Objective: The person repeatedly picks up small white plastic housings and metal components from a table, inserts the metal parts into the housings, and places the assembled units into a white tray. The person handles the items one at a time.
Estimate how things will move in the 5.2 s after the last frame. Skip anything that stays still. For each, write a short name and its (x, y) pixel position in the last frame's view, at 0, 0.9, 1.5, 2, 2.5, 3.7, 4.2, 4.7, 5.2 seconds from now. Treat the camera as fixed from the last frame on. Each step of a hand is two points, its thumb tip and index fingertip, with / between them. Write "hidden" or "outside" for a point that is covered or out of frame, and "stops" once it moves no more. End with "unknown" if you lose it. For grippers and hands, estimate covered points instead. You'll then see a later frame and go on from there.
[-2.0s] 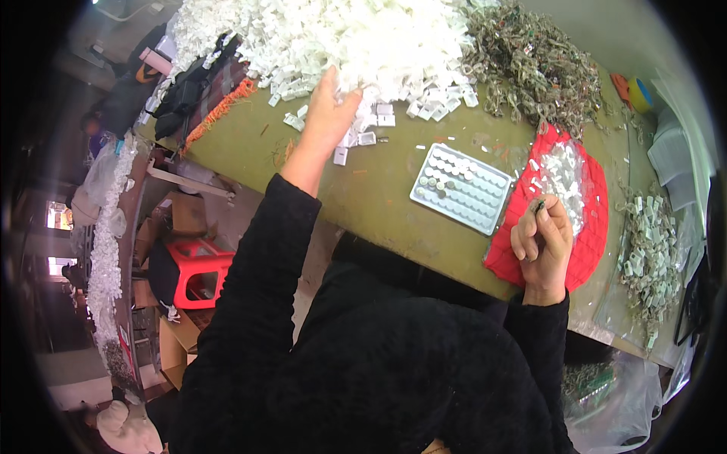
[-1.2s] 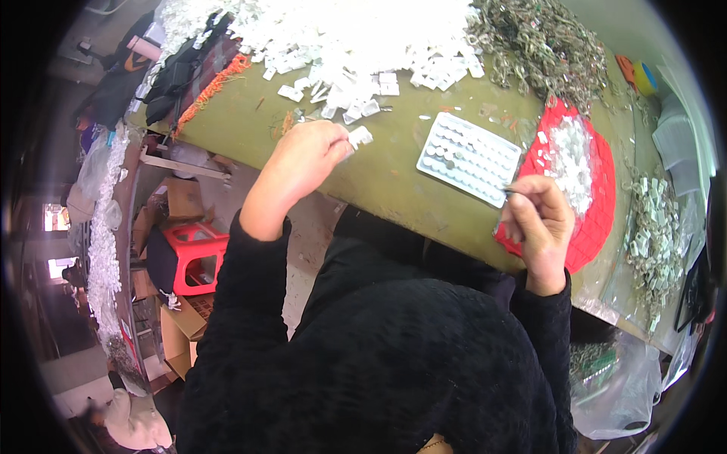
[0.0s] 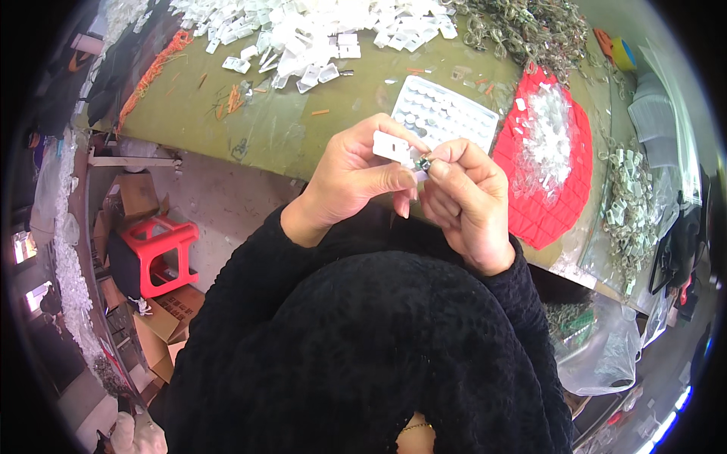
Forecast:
white hinged plastic housing: (396, 151) (393, 149) (360, 146) (346, 138) (350, 131) (372, 142) (396, 191) (365, 150) (379, 156)
coiled wire light string with circuit board: (425, 166) (453, 194) (410, 191) (388, 171) (390, 164) (392, 182) (401, 231) (396, 179) (395, 194)
left hand: (415, 176)/(416, 151) (410, 162)/(415, 142) (356, 155)/(382, 144) (339, 142)/(368, 131) (342, 134)/(372, 124) (361, 148)/(380, 149) (385, 202)/(407, 195) (357, 157)/(384, 148) (366, 166)/(390, 156)
right hand: (441, 168)/(433, 167) (431, 177)/(439, 173) (434, 179)/(439, 161) (431, 137)/(431, 132) (410, 139)/(407, 129) (387, 162)/(386, 151) (399, 206)/(414, 196) (433, 134)/(434, 128) (400, 167)/(403, 158)

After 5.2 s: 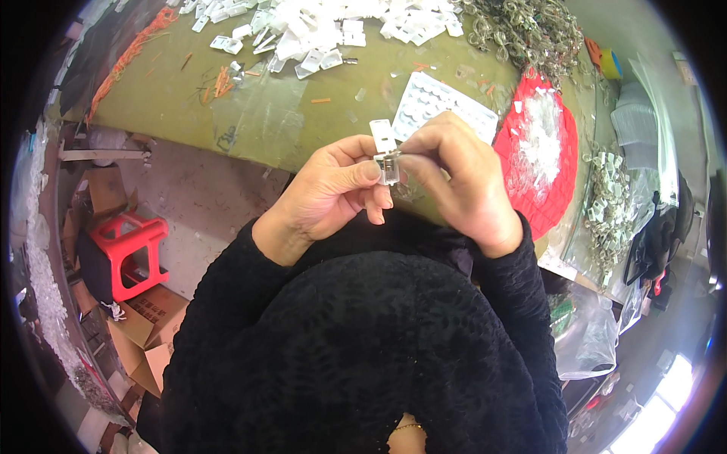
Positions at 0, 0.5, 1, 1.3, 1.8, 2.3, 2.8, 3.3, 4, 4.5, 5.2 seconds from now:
white hinged plastic housing: (385, 151) (403, 185) (428, 165) (410, 169) (415, 202) (417, 232) (404, 294) (384, 288) (394, 289) (405, 253) (440, 227)
coiled wire light string with circuit board: (401, 191) (409, 221) hidden hidden hidden (407, 266) (386, 316) (380, 313) (401, 310) (412, 283) (445, 256)
silver button cell battery: (387, 165) hidden hidden hidden hidden hidden hidden hidden hidden hidden (437, 236)
left hand: (374, 161)/(394, 151) (395, 203)/(410, 190) (407, 170)/(421, 165) (399, 171)/(408, 165) (413, 224)/(411, 212) (413, 244)/(415, 241) (396, 299)/(404, 296) (374, 282)/(393, 277) (393, 296)/(404, 264) (402, 257)/(415, 234) (424, 223)/(443, 218)
right hand: (409, 163)/(415, 155) (406, 202)/(412, 183) (422, 178)/(444, 165) (415, 177)/(429, 169) (408, 221)/(425, 196) (427, 245)/(425, 219) (417, 290)/(412, 294) (391, 308)/(386, 306) (408, 309)/(408, 304) (416, 275)/(419, 263) (445, 245)/(457, 238)

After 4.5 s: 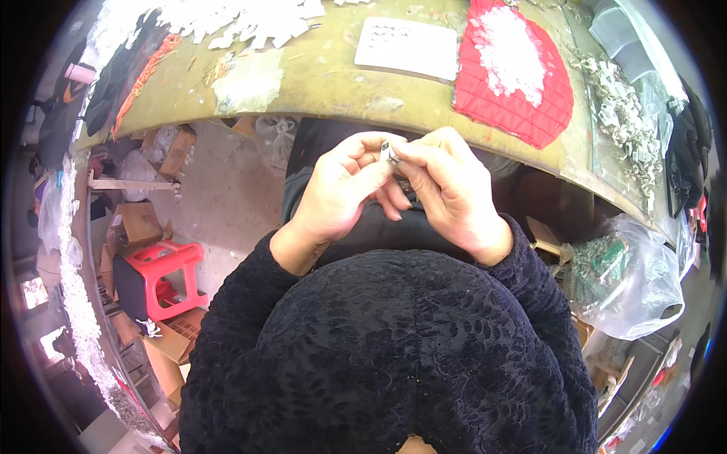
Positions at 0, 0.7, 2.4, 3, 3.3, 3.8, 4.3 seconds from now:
white hinged plastic housing: (387, 152) (415, 116) (413, 119) (415, 114) (418, 116) (423, 121) (426, 127)
coiled wire light string with circuit board: (406, 187) (431, 145) hidden (433, 148) (434, 148) (436, 152) (438, 157)
silver button cell battery: hidden hidden hidden (455, 103) (466, 96) (483, 86) (483, 86)
left hand: (387, 159)/(400, 141) (397, 116)/(421, 115) (396, 122)/(412, 125) (398, 120)/(417, 118) (402, 123)/(419, 117) (406, 124)/(422, 125) (409, 132)/(425, 131)
right hand: (406, 173)/(397, 148) (427, 133)/(430, 113) (421, 145)/(425, 133) (462, 101)/(466, 96) (476, 89)/(479, 82) (432, 139)/(431, 122) (435, 143)/(442, 128)

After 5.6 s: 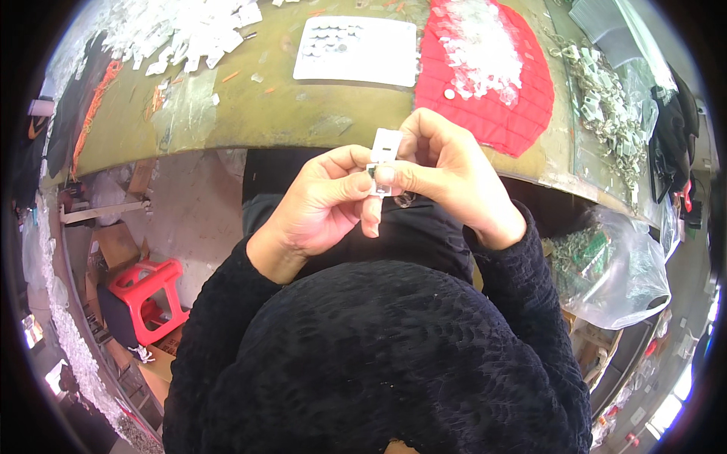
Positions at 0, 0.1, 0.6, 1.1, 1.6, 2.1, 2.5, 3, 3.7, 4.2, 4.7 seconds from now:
white hinged plastic housing: (383, 161) (379, 154) (371, 136) (379, 151) (373, 160) (374, 171) (356, 175) (368, 163) (368, 154) (382, 158) (377, 178)
coiled wire light string with circuit board: (404, 199) (406, 193) (389, 182) (397, 193) (388, 200) (389, 204) (361, 209) (382, 199) (388, 173) (398, 188) (390, 201)
silver button cell battery: (450, 94) (449, 96) (445, 103) (376, 168) (373, 180) (370, 192) hidden hidden hidden hidden hidden
silver button cell battery: hidden (378, 167) (371, 153) (371, 162) (372, 170) (373, 179) hidden hidden hidden hidden hidden
left hand: (362, 171)/(384, 162) (357, 164)/(382, 157) (350, 153)/(375, 140) (360, 162)/(380, 156) (359, 174)/(379, 168) (356, 172)/(379, 169) (344, 167)/(362, 163) (369, 173)/(377, 150) (350, 149)/(379, 135) (362, 146)/(392, 149) (364, 162)/(386, 163)
right hand: (384, 172)/(401, 157) (411, 134)/(422, 129) (449, 100)/(457, 97) (383, 167)/(388, 152) (378, 175)/(383, 161) (380, 160)/(379, 149) (377, 202)/(365, 172) (392, 194)/(380, 161) (471, 107)/(478, 102) (414, 144)/(414, 136) (393, 176)/(395, 175)

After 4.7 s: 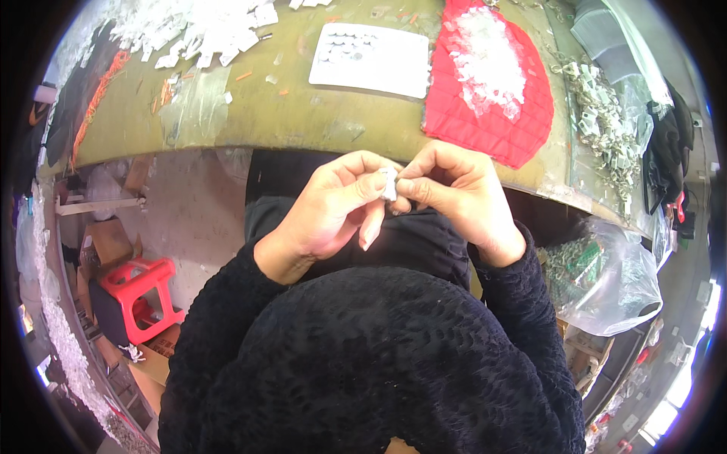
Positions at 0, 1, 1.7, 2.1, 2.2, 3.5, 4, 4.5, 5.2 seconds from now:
white hinged plastic housing: hidden hidden hidden (237, 45) (260, 43) (251, 52) (308, 56) (329, 102) (354, 110)
coiled wire light string with circuit board: hidden hidden hidden hidden hidden outside (391, 34) (380, 99) (380, 122)
left hand: (376, 168)/(396, 170) (290, 63)/(284, 49) (228, 53)/(219, 48) (216, 54)/(210, 53) (230, 61)/(225, 57) (266, 49)/(275, 49) (311, 35)/(337, 39) (367, 103)/(356, 83) (375, 122)/(375, 124)
right hand: (404, 183)/(406, 182) (621, 121)/(637, 101) (444, 107)/(439, 77) (364, 87)/(352, 49) (342, 72)/(331, 33) outside outside/(409, 9) (382, 117)/(389, 95) (397, 137)/(390, 113)

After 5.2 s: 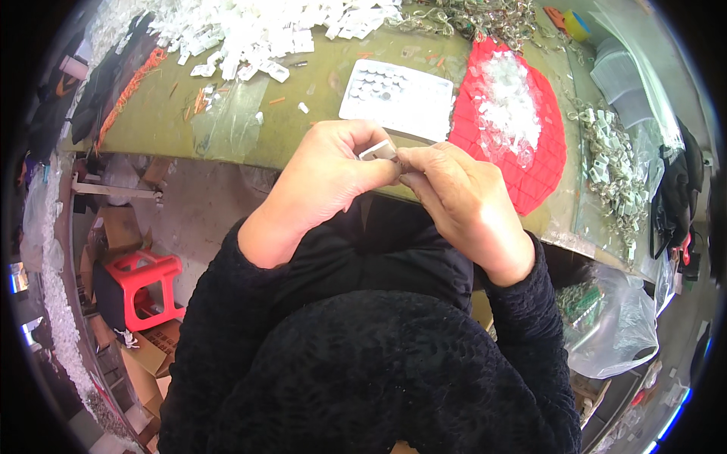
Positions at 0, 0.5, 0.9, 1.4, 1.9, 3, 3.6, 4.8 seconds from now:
white hinged plastic housing: (378, 151) (366, 138) (367, 141) (378, 147) (370, 151) (368, 147) (364, 152) (388, 164)
coiled wire light string with circuit board: (401, 166) (402, 153) (394, 140) (400, 149) (392, 175) (434, 178) (418, 178) (406, 190)
left hand: (397, 164)/(396, 166) (384, 144)/(397, 151) (378, 135)/(412, 116) (385, 166)/(397, 141) (390, 183)/(391, 151) (378, 161)/(387, 145) (371, 161)/(385, 148) (391, 177)/(412, 159)
right hand: (415, 181)/(411, 159) (419, 172)/(411, 154) (409, 148)/(401, 144) (414, 153)/(410, 155) (403, 182)/(397, 172) (402, 172)/(408, 171) (397, 178)/(402, 172) (423, 186)/(428, 145)

